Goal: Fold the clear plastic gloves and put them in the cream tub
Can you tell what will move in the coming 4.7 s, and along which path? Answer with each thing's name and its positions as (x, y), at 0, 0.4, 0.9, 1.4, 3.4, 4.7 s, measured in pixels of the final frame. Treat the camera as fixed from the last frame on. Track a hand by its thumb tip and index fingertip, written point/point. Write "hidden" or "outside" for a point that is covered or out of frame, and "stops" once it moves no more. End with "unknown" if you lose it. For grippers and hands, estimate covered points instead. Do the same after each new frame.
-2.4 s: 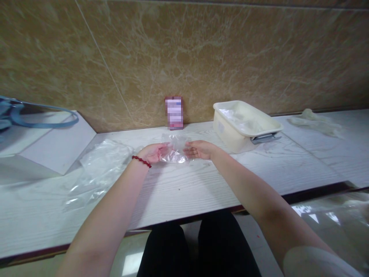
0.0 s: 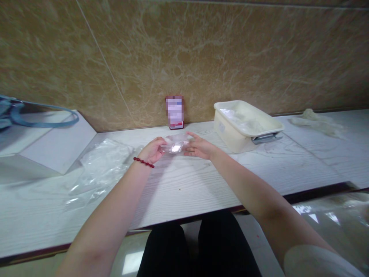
clear plastic glove: (175, 145) (177, 143) (177, 144) (180, 146) (246, 105) (243, 124)

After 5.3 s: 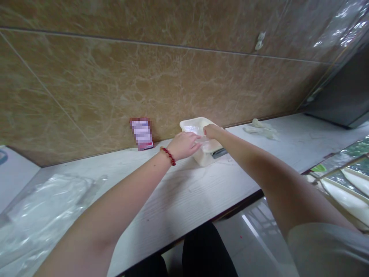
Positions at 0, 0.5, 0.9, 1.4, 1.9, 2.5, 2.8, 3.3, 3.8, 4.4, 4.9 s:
clear plastic glove: hidden hidden hidden hidden (36, 228) (32, 232) (24, 237) (16, 269) outside (98, 254) (111, 237)
clear plastic glove: hidden hidden hidden hidden hidden hidden (18, 248) outside outside outside outside
left hand: (202, 146)/(203, 141) (212, 139)/(201, 146) (203, 121)/(199, 133) (119, 178)/(132, 173) outside outside/(30, 262) outside outside outside/(49, 245) (25, 249)/(36, 216) (44, 231)/(59, 201)
right hand: (206, 137)/(204, 137) (209, 133)/(207, 133) (221, 134)/(214, 133) (231, 128)/(224, 129) (166, 197)/(160, 196) (159, 212)/(155, 208) (159, 212)/(155, 210) (126, 226)/(123, 209) (88, 227)/(91, 220) (112, 212)/(118, 206) (112, 202)/(129, 191)

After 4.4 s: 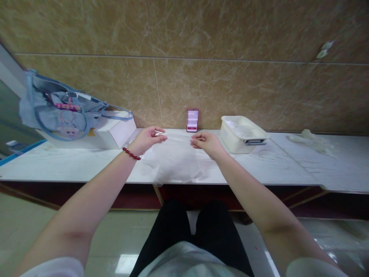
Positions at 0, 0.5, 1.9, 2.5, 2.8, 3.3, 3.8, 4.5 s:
clear plastic glove: (179, 158) (183, 155) (194, 161) (199, 165) (206, 160) (214, 155) (209, 152) (198, 136)
clear plastic glove: (168, 163) (172, 159) (185, 165) (182, 171) (171, 166) (145, 144) (148, 148) hidden
left hand: (167, 138)/(164, 133) (171, 136)/(170, 131) (182, 163)/(181, 157) (177, 165)/(177, 158) (165, 156)/(165, 154) (135, 143)/(138, 142) (152, 137)/(147, 131) (191, 119)/(190, 120)
right hand: (190, 140)/(192, 139) (192, 135)/(197, 135) (203, 155)/(208, 155) (211, 153)/(211, 151) (221, 144)/(220, 145) (224, 142)/(226, 142) (221, 138)/(220, 138) (207, 116)/(209, 117)

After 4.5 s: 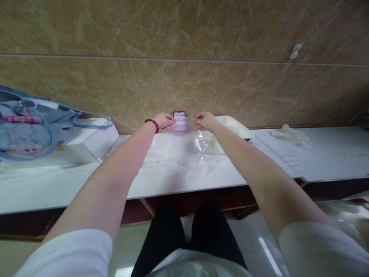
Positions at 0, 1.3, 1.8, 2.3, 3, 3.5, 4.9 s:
clear plastic glove: (186, 140) (183, 153) (180, 155) (178, 152) (180, 149) (181, 152) (184, 153)
left hand: (176, 123)/(175, 125) (175, 161)/(176, 160) (160, 150)/(158, 146) (166, 148)/(162, 143) (174, 152)/(168, 138) (170, 147)/(171, 141) (171, 154)/(172, 148)
right hand: (193, 120)/(194, 120) (191, 160)/(192, 160) (191, 163)/(192, 162) (174, 159)/(171, 157) (177, 152)/(175, 145) (180, 152)/(174, 149) (198, 143)/(201, 142)

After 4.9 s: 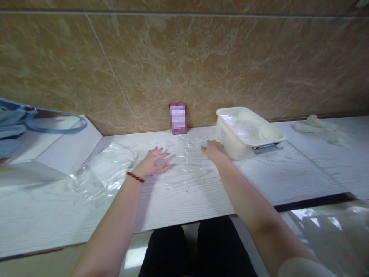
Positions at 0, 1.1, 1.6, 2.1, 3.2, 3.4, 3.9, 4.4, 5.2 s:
clear plastic glove: (186, 159) (192, 161) (192, 161) (193, 161) (193, 162) (193, 162) (193, 161) (189, 160) (189, 163)
left hand: (168, 164)/(169, 154) (191, 147)/(190, 147) (184, 150)/(187, 149) (186, 151)/(188, 147) (189, 159)/(192, 157) (186, 156)/(189, 152) (185, 157)/(188, 151) (164, 189)/(170, 183) (170, 188)/(174, 183)
right hand: (203, 146)/(207, 143) (197, 151)/(196, 144) (200, 151)/(196, 148) (198, 151)/(194, 151) (198, 155)/(196, 150) (200, 155)/(197, 150) (200, 156)/(197, 151) (204, 158)/(200, 157) (201, 185)/(198, 183)

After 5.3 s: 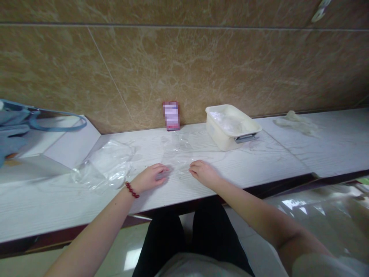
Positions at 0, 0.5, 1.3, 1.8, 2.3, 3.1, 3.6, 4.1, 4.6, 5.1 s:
clear plastic glove: (181, 154) (179, 155) (181, 162) (182, 161) (181, 154) (177, 150) (175, 148) (180, 147) stops
left hand: (166, 178)/(171, 172) (164, 171)/(166, 170) (168, 185)/(169, 184) (168, 173)/(168, 173) (169, 149)/(169, 150) (165, 143)/(165, 146) (162, 144)/(161, 142) (172, 145)/(175, 141) (177, 154)/(171, 146) (172, 154)/(173, 149)
right hand: (191, 172)/(189, 173) (198, 168)/(187, 162) (197, 179)/(193, 177) (198, 166)/(196, 166) (194, 159)/(194, 160) (189, 145)/(190, 145) (188, 144)/(187, 138) (186, 144)/(185, 144) (188, 145)/(187, 142) (194, 151)/(190, 148)

